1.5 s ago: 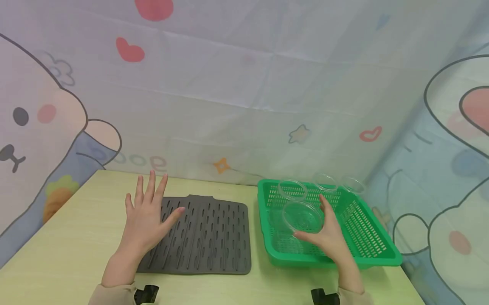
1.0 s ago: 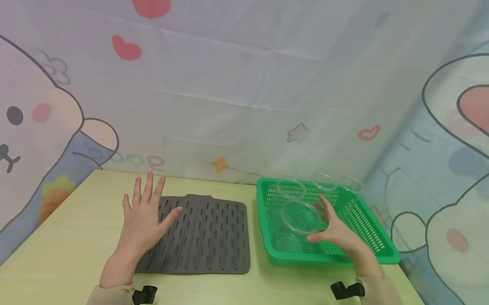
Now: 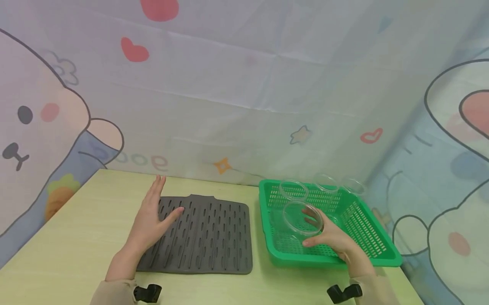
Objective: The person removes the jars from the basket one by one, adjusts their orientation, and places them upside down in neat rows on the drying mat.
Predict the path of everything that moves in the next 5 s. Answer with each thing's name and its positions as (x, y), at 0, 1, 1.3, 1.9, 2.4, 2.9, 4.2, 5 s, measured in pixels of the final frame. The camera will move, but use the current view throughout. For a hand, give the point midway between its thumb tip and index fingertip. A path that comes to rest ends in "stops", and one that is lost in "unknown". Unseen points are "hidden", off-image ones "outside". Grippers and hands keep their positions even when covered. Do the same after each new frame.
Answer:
wide clear plastic jar: (296, 231) (300, 225) (305, 220) (308, 201) (293, 177) (245, 175) (202, 207) (195, 213)
left hand: (177, 190) (160, 197) (161, 201) (157, 203) (155, 202) (159, 201) (169, 203) (173, 207)
right hand: (299, 218) (304, 208) (309, 202) (309, 182) (291, 160) (242, 165) (184, 205) (176, 214)

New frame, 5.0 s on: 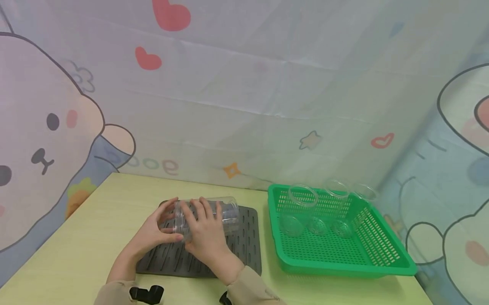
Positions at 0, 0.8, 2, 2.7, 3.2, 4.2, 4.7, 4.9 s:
wide clear plastic jar: (205, 217) (204, 218) (196, 206) (202, 208) (205, 209) (206, 205) (214, 197) (220, 195)
left hand: (183, 211) (182, 211) (174, 205) (182, 206) (183, 207) (167, 207) (158, 211) (155, 212)
right hand: (187, 218) (185, 219) (239, 197) (219, 207) (218, 208) (221, 203) (228, 196) (232, 193)

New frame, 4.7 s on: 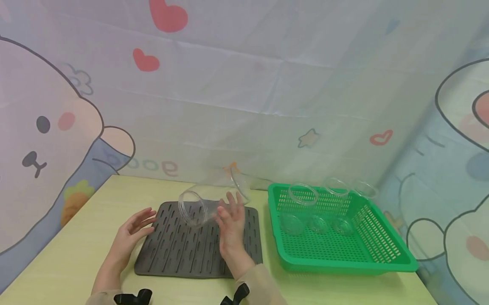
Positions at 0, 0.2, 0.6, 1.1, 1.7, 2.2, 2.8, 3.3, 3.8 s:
wide clear plastic jar: (214, 197) (220, 195) (232, 194) (238, 199) (241, 203) stops
left hand: (159, 212) (155, 213) (153, 216) (152, 217) stops
right hand: (228, 196) (232, 193) (237, 190) (240, 194) (243, 197) (244, 198) (246, 198) (247, 198) (244, 192)

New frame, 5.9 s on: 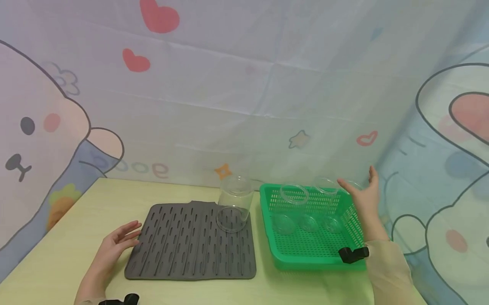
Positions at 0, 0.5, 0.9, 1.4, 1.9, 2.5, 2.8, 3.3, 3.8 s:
tall narrow clear plastic jar: (343, 207) (343, 207) (343, 207) (342, 206) (343, 206) (346, 201) (354, 186) (360, 161) (328, 158)
left hand: (145, 225) (144, 226) (145, 226) (145, 226) (145, 226) (145, 226) (145, 226) (145, 223) (150, 213)
right hand: (348, 171) (351, 179) (347, 186) (341, 192) (338, 195) (342, 186) (347, 174) (350, 151) (319, 148)

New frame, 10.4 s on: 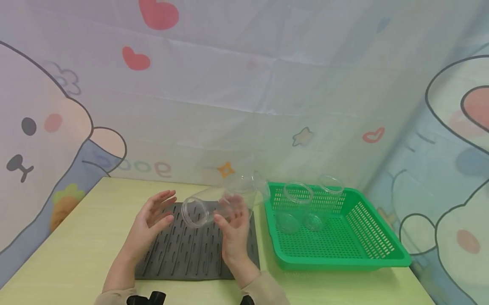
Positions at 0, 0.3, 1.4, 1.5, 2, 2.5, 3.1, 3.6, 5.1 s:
tall narrow clear plastic jar: (225, 200) (220, 198) (202, 194) (202, 194) (200, 196) (201, 196) (200, 194) (201, 194) (204, 194)
left hand: (175, 200) (160, 204) (147, 214) stops
right hand: (223, 201) (217, 199) (205, 196) stops

